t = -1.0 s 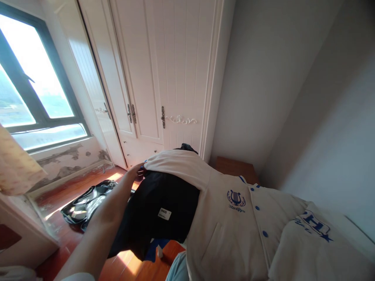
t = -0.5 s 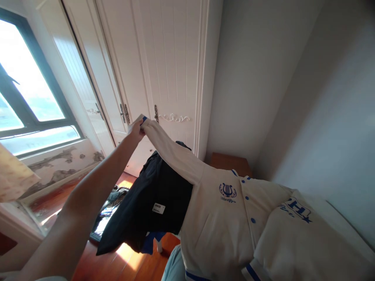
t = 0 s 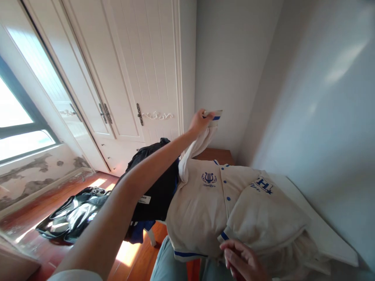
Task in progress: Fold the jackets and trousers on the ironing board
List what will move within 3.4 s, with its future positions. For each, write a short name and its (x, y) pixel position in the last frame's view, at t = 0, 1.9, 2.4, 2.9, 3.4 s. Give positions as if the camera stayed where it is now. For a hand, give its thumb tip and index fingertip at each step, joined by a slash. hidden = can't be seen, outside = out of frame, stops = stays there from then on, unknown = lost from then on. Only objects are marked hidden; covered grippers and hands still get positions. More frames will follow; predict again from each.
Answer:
left hand: (214, 113)/(207, 118) (201, 165)/(196, 161) unknown

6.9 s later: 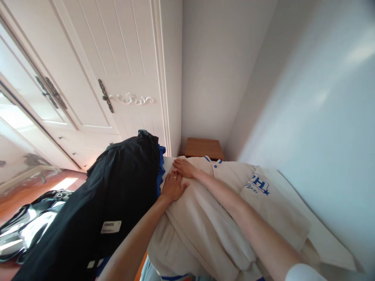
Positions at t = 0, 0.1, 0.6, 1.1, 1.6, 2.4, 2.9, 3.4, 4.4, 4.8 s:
cream varsity jacket with blue trim: (220, 215) (220, 215) (216, 216) (218, 217) (219, 216) (221, 217) (221, 215) (220, 213) (221, 215) (231, 218)
left hand: (187, 183)/(181, 174) (186, 183)/(181, 173) (186, 183)/(181, 173) (187, 178)/(182, 174) (184, 162)/(180, 158) (179, 154)/(178, 156) (180, 159)/(185, 161) (182, 154)/(181, 156) (199, 160)/(196, 157) (223, 220)/(221, 208)
right hand: (174, 171)/(171, 166) (174, 168)/(172, 164) (203, 160)/(202, 153) (245, 167)/(245, 166) (249, 168)/(247, 165) (256, 167)/(256, 167) (255, 167)/(256, 167) (256, 167)/(256, 168) (256, 164)/(256, 162) (257, 230)/(251, 227)

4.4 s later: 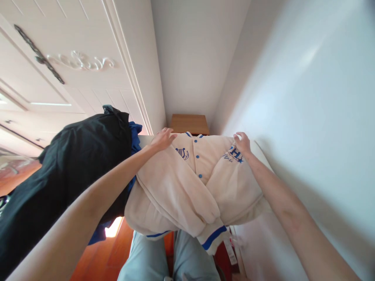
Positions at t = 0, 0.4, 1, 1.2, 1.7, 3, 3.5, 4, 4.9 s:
cream varsity jacket with blue trim: (198, 183) (200, 186) (197, 200) (198, 207) (201, 201) (200, 195) (200, 192) (197, 190) (195, 188)
left hand: (176, 135)/(174, 133) (193, 189)/(193, 179) (174, 243)/(178, 234) (172, 242)/(189, 233) (190, 234)/(191, 232) (143, 196)/(143, 200) (159, 173)/(150, 165) (165, 163)/(158, 158) (226, 166)/(223, 163)
right hand: (234, 136)/(233, 134) (221, 194)/(218, 191) (208, 241)/(207, 230) (200, 251)/(201, 239) (219, 242)/(220, 231) (188, 171)/(186, 166) (163, 201)/(164, 184) (202, 189)/(200, 175) (241, 180)/(239, 176)

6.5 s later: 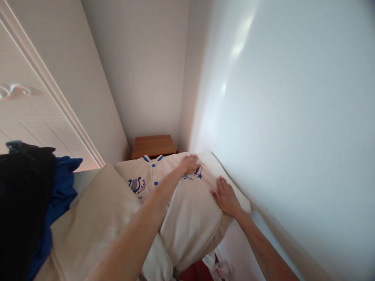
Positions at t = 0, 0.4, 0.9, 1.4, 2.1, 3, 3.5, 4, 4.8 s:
cream varsity jacket with blue trim: (152, 215) (155, 220) (159, 237) (156, 244) (155, 247) (164, 234) outside outside outside
left hand: (201, 164)/(199, 158) (197, 166)/(193, 163) (130, 240)/(131, 219) (112, 274)/(111, 243) outside outside outside unknown
right hand: (212, 190)/(216, 179) (214, 192)/(218, 181) (220, 204)/(219, 190) (154, 239)/(156, 236) (157, 262)/(161, 233) unknown

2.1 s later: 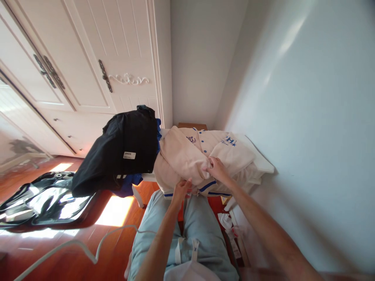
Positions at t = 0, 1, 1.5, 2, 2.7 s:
cream varsity jacket with blue trim: (205, 161) (207, 164) (208, 177) (216, 186) (218, 184)
left hand: (188, 178)/(188, 183) (171, 189)/(169, 191) (166, 199)/(167, 196) (163, 206)/(160, 194) (161, 204)/(161, 200)

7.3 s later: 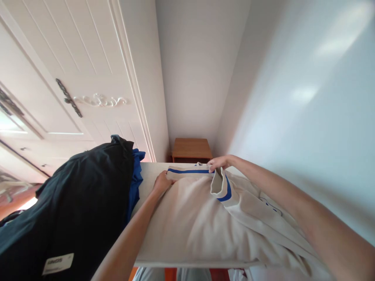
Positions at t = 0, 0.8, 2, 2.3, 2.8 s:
cream varsity jacket with blue trim: (211, 215) (215, 215) (215, 204) (210, 206) (206, 205)
left hand: (176, 180)/(172, 174) (173, 176)/(170, 172) (173, 165)/(171, 164) (189, 167)/(187, 158) (187, 174)/(187, 166)

